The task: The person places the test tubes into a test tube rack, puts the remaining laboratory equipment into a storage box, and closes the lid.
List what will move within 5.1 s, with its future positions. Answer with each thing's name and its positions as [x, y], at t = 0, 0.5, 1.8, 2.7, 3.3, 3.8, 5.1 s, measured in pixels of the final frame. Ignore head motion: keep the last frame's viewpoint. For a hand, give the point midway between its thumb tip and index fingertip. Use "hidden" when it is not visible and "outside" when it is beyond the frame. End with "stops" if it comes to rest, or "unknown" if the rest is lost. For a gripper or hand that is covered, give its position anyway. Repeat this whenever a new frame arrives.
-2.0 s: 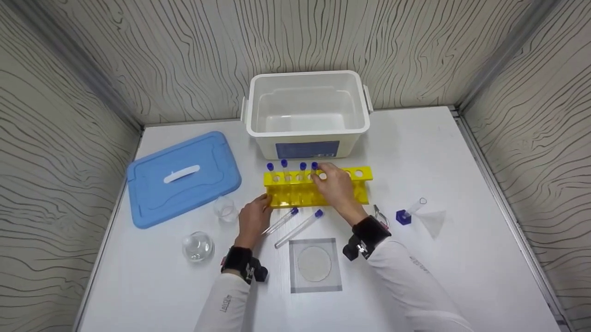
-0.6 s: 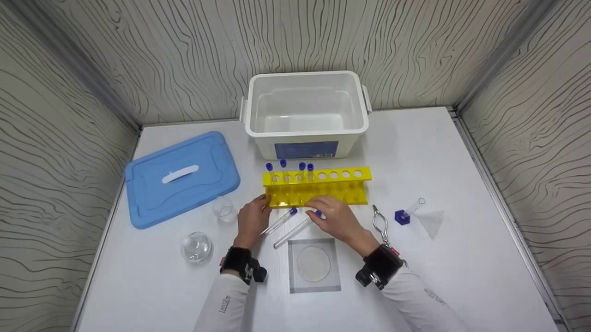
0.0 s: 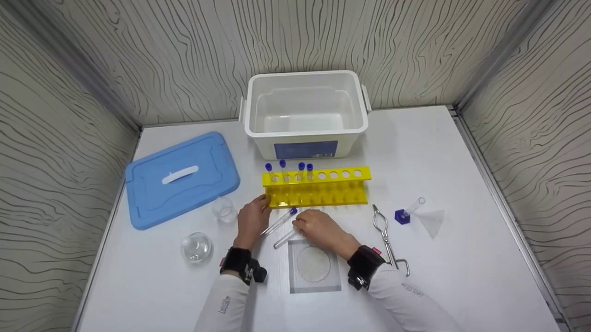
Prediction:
test tube with blue cap: [295, 231] [309, 228] [346, 231] [351, 234] [354, 229] [357, 200] [330, 165]
right hand: [303, 233] [318, 234] [362, 219] [359, 236] [358, 226] [363, 198] [338, 169]

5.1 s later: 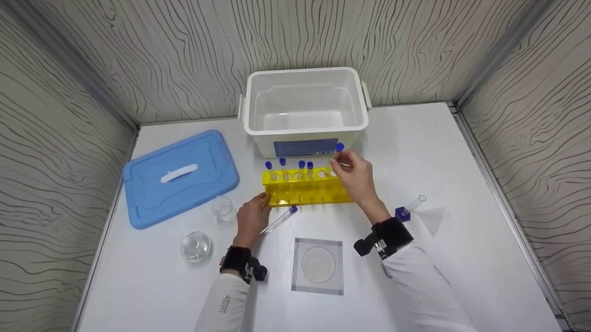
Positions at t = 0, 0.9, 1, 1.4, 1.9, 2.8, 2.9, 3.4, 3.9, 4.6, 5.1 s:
test tube with blue cap: [331, 163] [322, 176] stops
test tube with blue cap: [277, 222] [277, 222] [277, 222] [277, 222] [277, 222] [277, 223] [277, 223] [278, 225] [289, 229] [329, 229] [330, 229]
right hand: [339, 167] [330, 179] [330, 179] [330, 180] [331, 179] [296, 225] [294, 226] [289, 227] [304, 229] [343, 227] [344, 225]

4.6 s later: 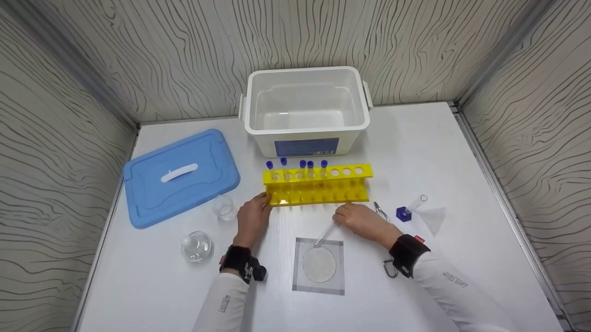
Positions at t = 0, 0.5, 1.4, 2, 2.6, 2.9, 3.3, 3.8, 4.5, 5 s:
test tube with blue cap: [330, 229] [331, 228] [335, 227] [337, 229] [348, 231] [351, 222] [356, 187] [346, 161] [338, 168] [337, 171]
square wire gauze mat: [319, 266] [319, 266] [319, 266] [321, 271] [329, 274] stops
right hand: [343, 227] [345, 225] [354, 221] [351, 220] [354, 218] [355, 210] [363, 179] [359, 160] [347, 167] [345, 171]

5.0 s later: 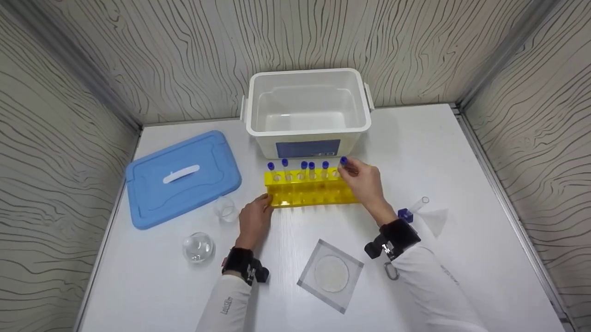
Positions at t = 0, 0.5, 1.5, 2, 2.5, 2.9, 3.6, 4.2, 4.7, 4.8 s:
test tube with blue cap: [312, 177] [312, 177] [312, 177] [315, 177] [325, 174] [340, 173] [374, 173] [376, 170] [389, 168] [391, 166]
test tube with blue cap: [324, 175] [324, 175] [324, 175] [326, 176] [337, 173] [352, 173] [386, 172] [388, 169] [400, 167] [403, 166]
test tube with blue cap: [338, 172] [337, 174] [336, 174] [338, 175] [349, 171] [364, 171] [399, 170] [401, 169] [410, 166] [413, 164]
yellow test tube rack: [319, 186] [319, 186] [319, 186] [321, 187] [331, 184] [344, 184] [375, 182] [378, 182] [388, 178] [391, 177]
left hand: [280, 208] [280, 208] [280, 208] [282, 209] [293, 209] [305, 207] [332, 205] [336, 206] stops
right hand: [346, 173] [343, 176] [364, 185] [367, 194] [378, 190] [386, 189] [360, 198] [344, 198] [352, 193] [356, 191]

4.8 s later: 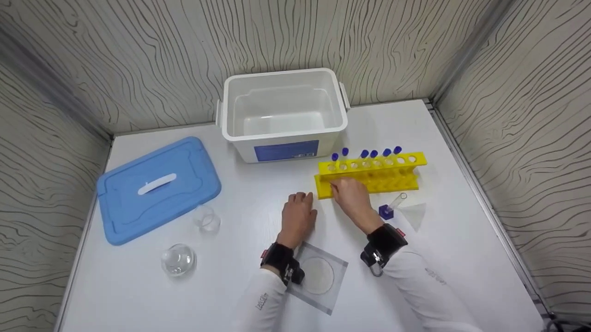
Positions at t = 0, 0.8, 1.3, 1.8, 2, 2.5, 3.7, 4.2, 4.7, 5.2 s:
test tube with blue cap: [369, 164] [395, 155] [415, 151] stops
test tube with blue cap: [380, 163] [407, 154] [427, 149] stops
test tube with blue cap: [391, 161] [417, 152] [436, 148] stops
yellow test tube rack: [370, 175] [395, 166] [412, 162] stops
white plastic storage box: [284, 114] [284, 114] [284, 114] [284, 114] [284, 114] [284, 114] [284, 121] [284, 128] stops
left hand: [321, 209] [299, 203] [272, 184] [232, 153] [234, 148] [247, 146] [247, 156] [240, 160] [232, 146] [232, 150]
right hand: [337, 191] [365, 185] [382, 180] [380, 180] [368, 166] [342, 147] [340, 148] [343, 152] [354, 131] [354, 134]

